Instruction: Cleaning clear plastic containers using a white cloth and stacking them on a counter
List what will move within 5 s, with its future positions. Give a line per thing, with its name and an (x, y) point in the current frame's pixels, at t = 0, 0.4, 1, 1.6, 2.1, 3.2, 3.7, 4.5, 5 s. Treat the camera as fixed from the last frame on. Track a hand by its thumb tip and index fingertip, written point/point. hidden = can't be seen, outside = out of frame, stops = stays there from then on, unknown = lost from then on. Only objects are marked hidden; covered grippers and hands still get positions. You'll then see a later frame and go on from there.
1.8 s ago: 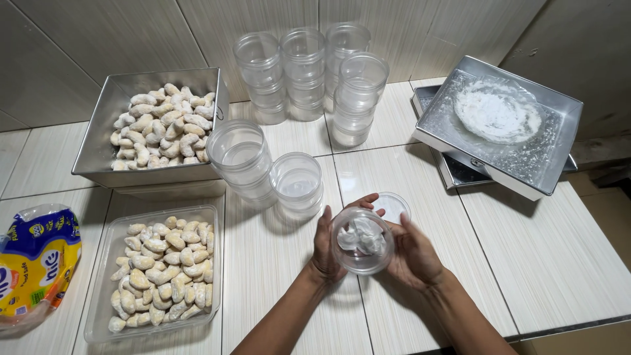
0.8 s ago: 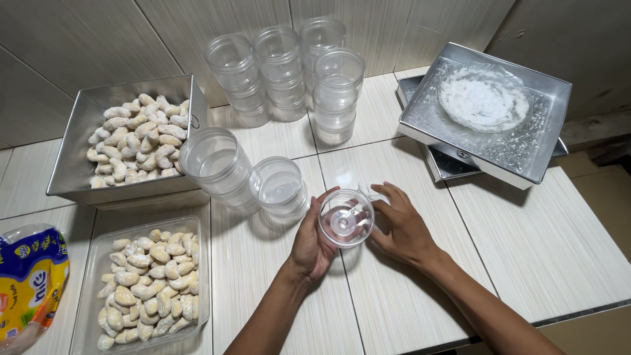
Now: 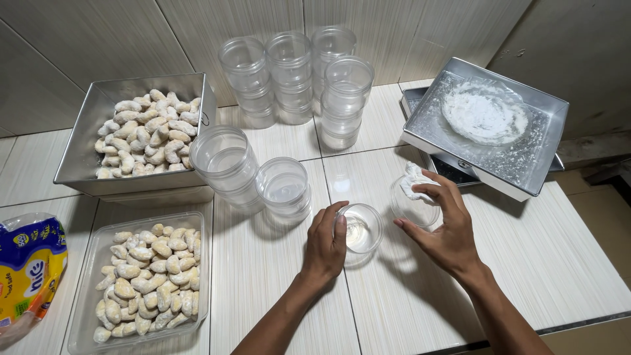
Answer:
white cloth: (416, 183) (386, 193) (347, 207) (328, 224) (334, 215) (349, 231) (335, 213) (321, 239) (330, 232)
clear round lid: (414, 202) (386, 214) (341, 226) (326, 223) (332, 228) (335, 232) (326, 229) stops
left hand: (340, 217)/(348, 201) (343, 216)/(348, 206) (314, 221)/(336, 188) (298, 214)/(327, 187) (307, 218)/(340, 190) (306, 212)/(335, 195) (281, 211)/(320, 186) (278, 216)/(324, 190) (277, 221)/(324, 191)
right hand: (395, 219)/(414, 191) (371, 238)/(391, 196) (363, 222)/(347, 213) (333, 270)/(320, 238) (338, 247)/(330, 219) (364, 211)/(348, 212) (330, 239)/(326, 223) (331, 259)/(311, 240) (337, 254)/(327, 223)

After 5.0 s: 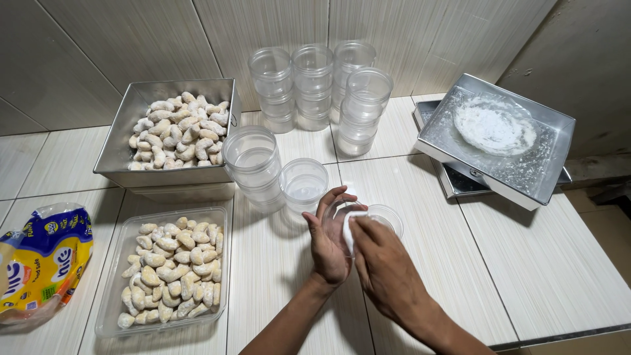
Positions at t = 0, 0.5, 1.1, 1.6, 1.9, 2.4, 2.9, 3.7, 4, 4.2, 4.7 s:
white cloth: (350, 229) (349, 221) (401, 208) (419, 184) (415, 191) (396, 199) stops
clear plastic jar: (383, 225) (383, 225) (383, 225) (383, 225) (391, 221) (388, 227) (379, 237) stops
clear round lid: (348, 225) (343, 225) (344, 220) (382, 217) (382, 219) (384, 223) (383, 225) (380, 227) (380, 229) (383, 226) (378, 226)
left hand: (303, 215)/(345, 190) (311, 219)/(351, 192) (346, 223)/(352, 186) (412, 237)/(400, 191) (411, 239)/(403, 198) (412, 239)/(400, 201) (369, 244)/(379, 186) (372, 241)/(361, 208) (392, 253)/(361, 204) (372, 238)/(358, 208) (388, 254)/(363, 203)
right hand: (357, 249)/(347, 220) (355, 237)/(349, 212) (414, 206)/(399, 193) (420, 181)/(421, 170) (416, 191)/(414, 176) (398, 202)/(395, 190) (400, 199)/(399, 187) (395, 199)/(394, 190) stops

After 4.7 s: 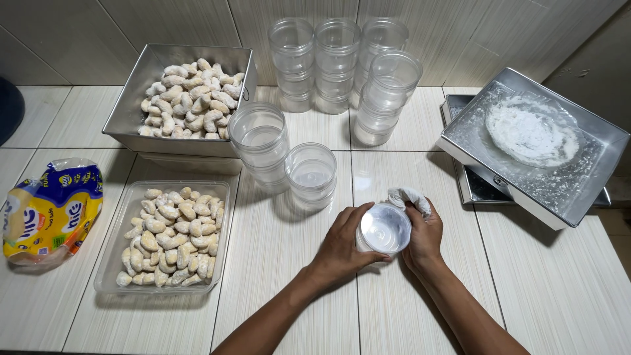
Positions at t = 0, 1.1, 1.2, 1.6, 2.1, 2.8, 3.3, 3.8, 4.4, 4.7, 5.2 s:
white cloth: (408, 200) (403, 204) (401, 206) (340, 263) (58, 294) (40, 220) (32, 220) stops
clear plastic jar: (383, 236) (308, 165) (282, 158) stops
clear round lid: (385, 228) (308, 155) (280, 150) stops
stack of clear jars: (385, 98) (385, 98) (385, 98) (385, 98) (385, 98) (385, 98) (385, 98) (385, 98) (373, 100) (395, 89) (400, 74)
left hand: (390, 262)/(372, 203) (336, 183)/(298, 151) (340, 186)/(300, 149) (327, 276)/(320, 270) (34, 313)/(36, 306) (30, 236)/(30, 235) (57, 238)/(58, 228) (374, 158)/(344, 133) (371, 116)/(349, 103) (393, 105)/(369, 94) (401, 106)/(384, 110)
right hand: (404, 205)/(406, 196) (400, 206)/(405, 197) (402, 207)/(407, 196) (343, 266)/(345, 261) (85, 272)/(97, 276) (50, 212)/(45, 185) (112, 237)/(102, 233) (378, 113)/(408, 62) (379, 106)/(388, 66) (400, 91)/(411, 53) (404, 75)/(418, 35)

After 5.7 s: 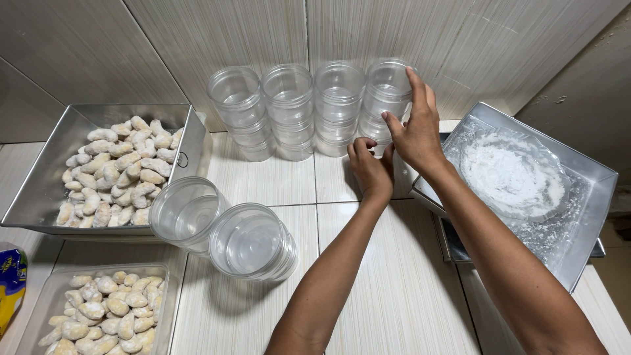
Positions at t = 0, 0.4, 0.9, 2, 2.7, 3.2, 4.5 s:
clear plastic jar: (249, 244) (249, 244) (249, 244) (299, 203) (327, 142) stops
clear round lid: (246, 240) (246, 240) (246, 240) (297, 194) (327, 132) stops
stack of clear jars: (190, 215) (190, 215) (190, 215) (231, 206) (270, 159) (272, 152) (276, 156)
short stack of clear jars: (270, 258) (270, 258) (270, 258) (301, 231) (327, 173) (323, 168) (327, 174)
left hand: (391, 143)/(372, 145) (385, 147)/(374, 148) (313, 340)/outside (246, 242)/(208, 221) (279, 196)/(246, 175) (282, 190)/(245, 161) (425, 270)/(419, 257)
right hand: (388, 113)/(409, 65) (387, 117)/(419, 66) (372, 200)/(364, 158) (288, 260)/(315, 211) (309, 196)/(343, 159) (301, 191)/(343, 149) outside

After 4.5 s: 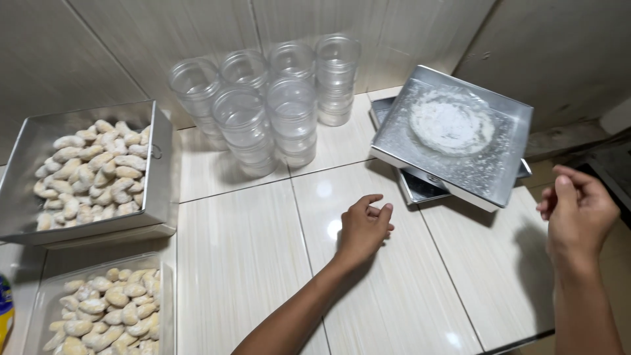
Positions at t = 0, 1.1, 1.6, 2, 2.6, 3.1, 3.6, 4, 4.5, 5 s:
metal tray with plate of powdered sugar: (454, 134) (453, 139) (476, 189) (488, 286) (457, 299) (447, 290) (438, 283) stops
empty sugar-dusted metal tray: (422, 186) (422, 186) (422, 186) (422, 186) (422, 186) (422, 186) (422, 186) (437, 138) (433, 127) (429, 125)
left hand: (389, 205)/(384, 199) (382, 153)/(380, 145) (394, 224)/(396, 250) outside outside outside (385, 190)/(375, 179) (400, 169)/(389, 156) (395, 158)/(387, 145) (390, 152)/(384, 142)
right hand: (563, 177)/(556, 171) (525, 161)/(531, 175) (565, 203)/(562, 192) (586, 282)/(583, 266) (538, 290)/(535, 274) (523, 281)/(520, 266) (550, 190)/(552, 180) (516, 163)/(512, 158) (508, 150)/(505, 145) (503, 145)/(500, 141)

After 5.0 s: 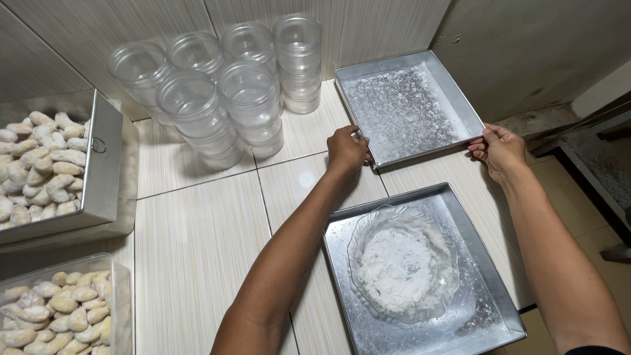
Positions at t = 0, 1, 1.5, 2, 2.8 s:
metal tray with plate of powdered sugar: (417, 275) (414, 266) (410, 258) (389, 274) (389, 274)
left hand: (367, 138)/(360, 128) (341, 300)/(337, 314) (334, 291)/(333, 301) outside outside
right hand: (485, 129)/(482, 125) (488, 250)/(483, 238) (487, 231)/(484, 220) (443, 271)/(428, 247) (274, 354)/(262, 323)

